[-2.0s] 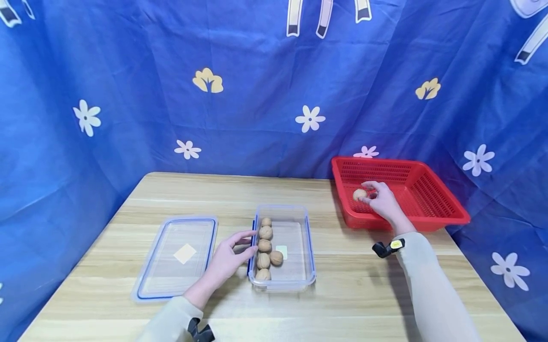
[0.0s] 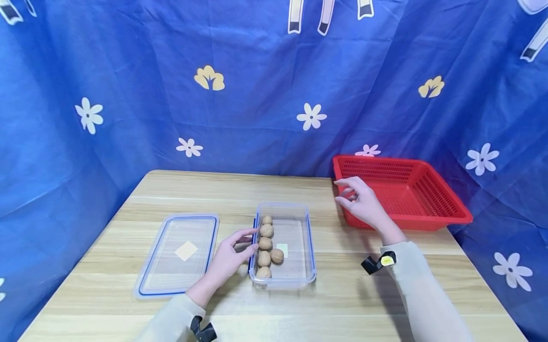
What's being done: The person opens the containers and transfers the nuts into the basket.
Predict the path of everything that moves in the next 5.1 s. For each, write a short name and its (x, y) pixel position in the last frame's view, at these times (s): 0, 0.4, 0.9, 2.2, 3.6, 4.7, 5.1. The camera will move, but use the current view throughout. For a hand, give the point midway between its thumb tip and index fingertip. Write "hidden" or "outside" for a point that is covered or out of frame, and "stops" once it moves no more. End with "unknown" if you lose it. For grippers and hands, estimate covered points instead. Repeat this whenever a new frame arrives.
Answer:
right hand: (322, 192) (309, 199) (291, 211) (267, 247) (263, 258) (260, 255) (259, 251)

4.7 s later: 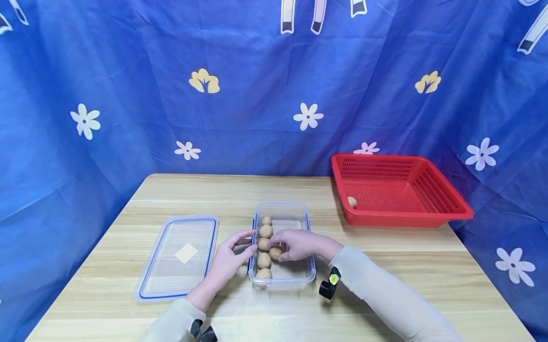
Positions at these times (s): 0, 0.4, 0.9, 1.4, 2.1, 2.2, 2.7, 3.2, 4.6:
brown walnut: (276, 253) (275, 249) (275, 243) (279, 234) (292, 222) (294, 220) (308, 211) (327, 200) (378, 189)
right hand: (259, 257) (258, 253) (258, 247) (262, 237) (275, 224) (278, 222) (290, 213) (310, 202) (361, 189)

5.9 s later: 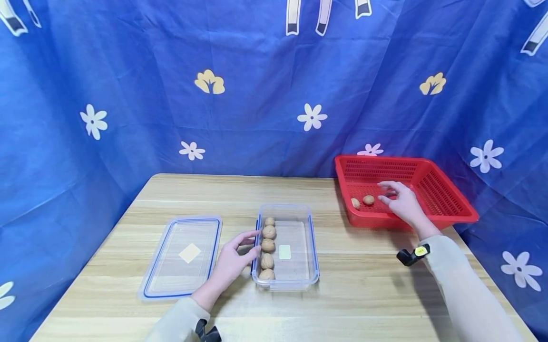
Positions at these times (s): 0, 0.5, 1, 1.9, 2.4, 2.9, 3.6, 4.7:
right hand: (366, 191) (359, 190) (348, 191) (328, 202) (315, 209) (303, 218) (287, 228) (258, 258)

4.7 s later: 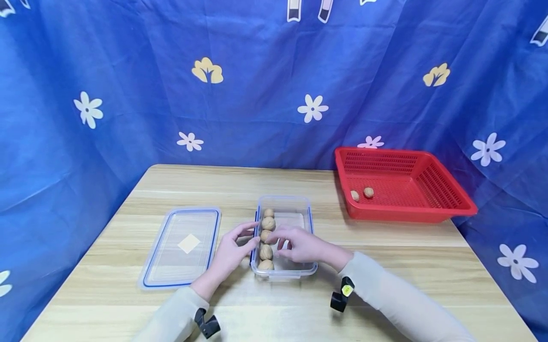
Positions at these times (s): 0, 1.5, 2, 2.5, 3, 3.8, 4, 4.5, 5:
light brown walnut: (265, 266) (267, 267) (269, 266) (272, 260) (275, 255) (283, 246) (285, 241) (290, 232) (302, 222)
right hand: (257, 250) (252, 272) (253, 271) (256, 265) (259, 258) (266, 249) (267, 244) (273, 233) (286, 222)

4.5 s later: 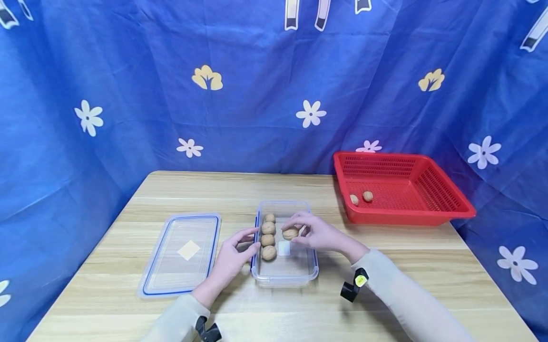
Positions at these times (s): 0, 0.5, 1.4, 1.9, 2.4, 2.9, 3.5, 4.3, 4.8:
light brown walnut: (290, 234) (302, 224) (329, 206) (356, 195) (376, 189) (393, 187) (352, 186) stops
right hand: (273, 237) (286, 225) (313, 208) (339, 196) (361, 188) (377, 186) (385, 186) (378, 185) (368, 184)

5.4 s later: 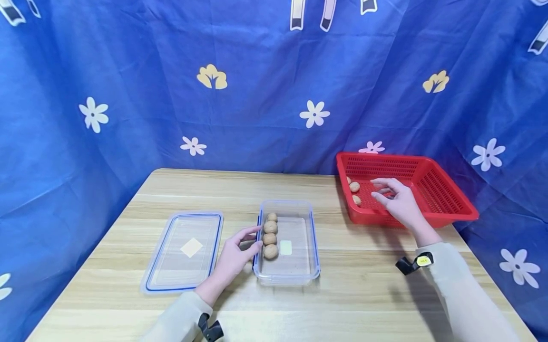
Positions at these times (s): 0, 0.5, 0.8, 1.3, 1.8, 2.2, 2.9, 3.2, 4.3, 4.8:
right hand: (359, 188) (347, 195) (338, 199) (325, 206) (312, 211) (300, 218) (286, 224) (280, 227) (261, 244) (257, 247)

